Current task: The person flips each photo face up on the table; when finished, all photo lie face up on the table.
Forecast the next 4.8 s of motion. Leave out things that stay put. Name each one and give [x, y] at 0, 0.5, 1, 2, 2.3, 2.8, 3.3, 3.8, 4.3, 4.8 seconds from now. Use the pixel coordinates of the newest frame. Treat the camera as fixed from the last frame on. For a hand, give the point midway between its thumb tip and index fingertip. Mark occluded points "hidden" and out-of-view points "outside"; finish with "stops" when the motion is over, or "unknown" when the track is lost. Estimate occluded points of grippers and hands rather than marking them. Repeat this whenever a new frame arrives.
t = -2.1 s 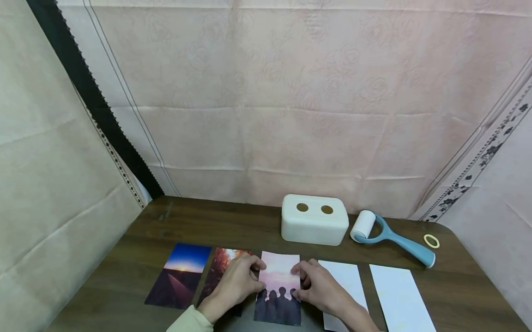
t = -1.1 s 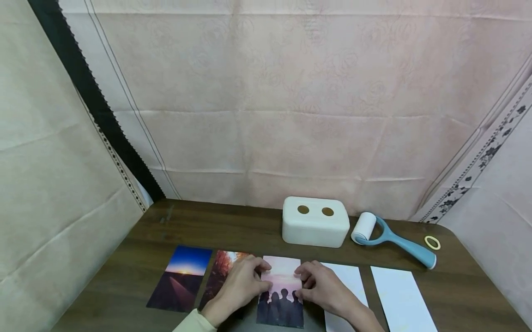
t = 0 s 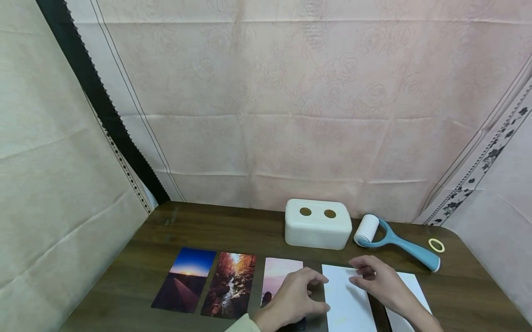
left hand: [327, 296] [337, 313] [336, 319] [337, 318] [337, 317] [334, 315] [334, 314] [335, 317] [339, 310] [344, 289]
right hand: [348, 271] [354, 274] [354, 278] [354, 277] [354, 277] [359, 281] [364, 287] [366, 285] [359, 280] [349, 284]

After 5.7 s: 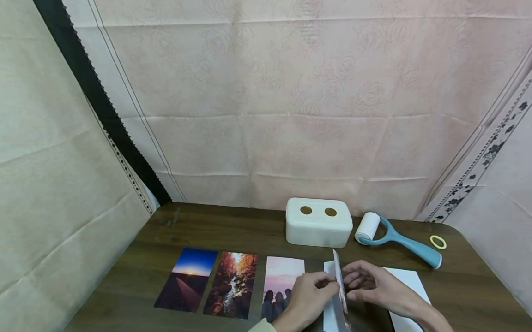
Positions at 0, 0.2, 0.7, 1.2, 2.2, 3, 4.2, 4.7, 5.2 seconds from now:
left hand: [338, 284] [335, 280] [330, 278] [322, 272] [320, 287] [320, 292] [361, 296] [389, 306] [399, 317]
right hand: [342, 282] [342, 283] [345, 277] [351, 274] [350, 280] [349, 284] [381, 273] [403, 276] [415, 277]

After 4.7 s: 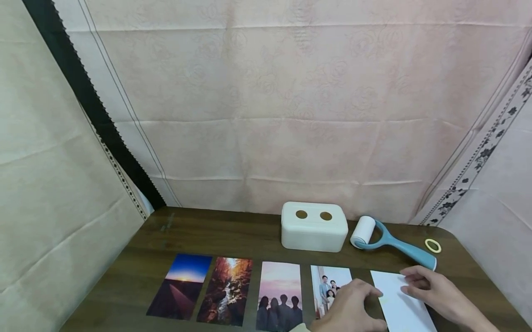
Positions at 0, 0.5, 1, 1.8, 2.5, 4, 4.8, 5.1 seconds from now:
left hand: [384, 311] [394, 321] [392, 323] [393, 324] [391, 324] [394, 324] [400, 297] [399, 294]
right hand: [398, 280] [410, 280] [412, 286] [411, 287] [412, 287] [426, 297] [411, 292] unknown

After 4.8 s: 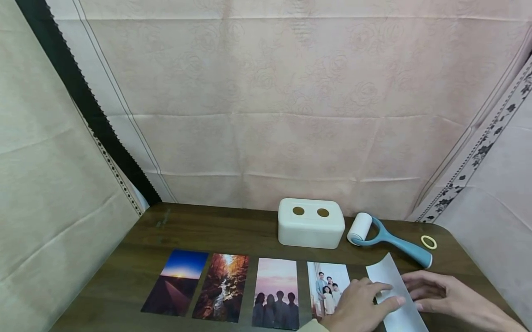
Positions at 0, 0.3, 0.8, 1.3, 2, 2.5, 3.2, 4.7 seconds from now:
left hand: [396, 294] [394, 291] [390, 287] [388, 284] [372, 281] [370, 286] [369, 296] unknown

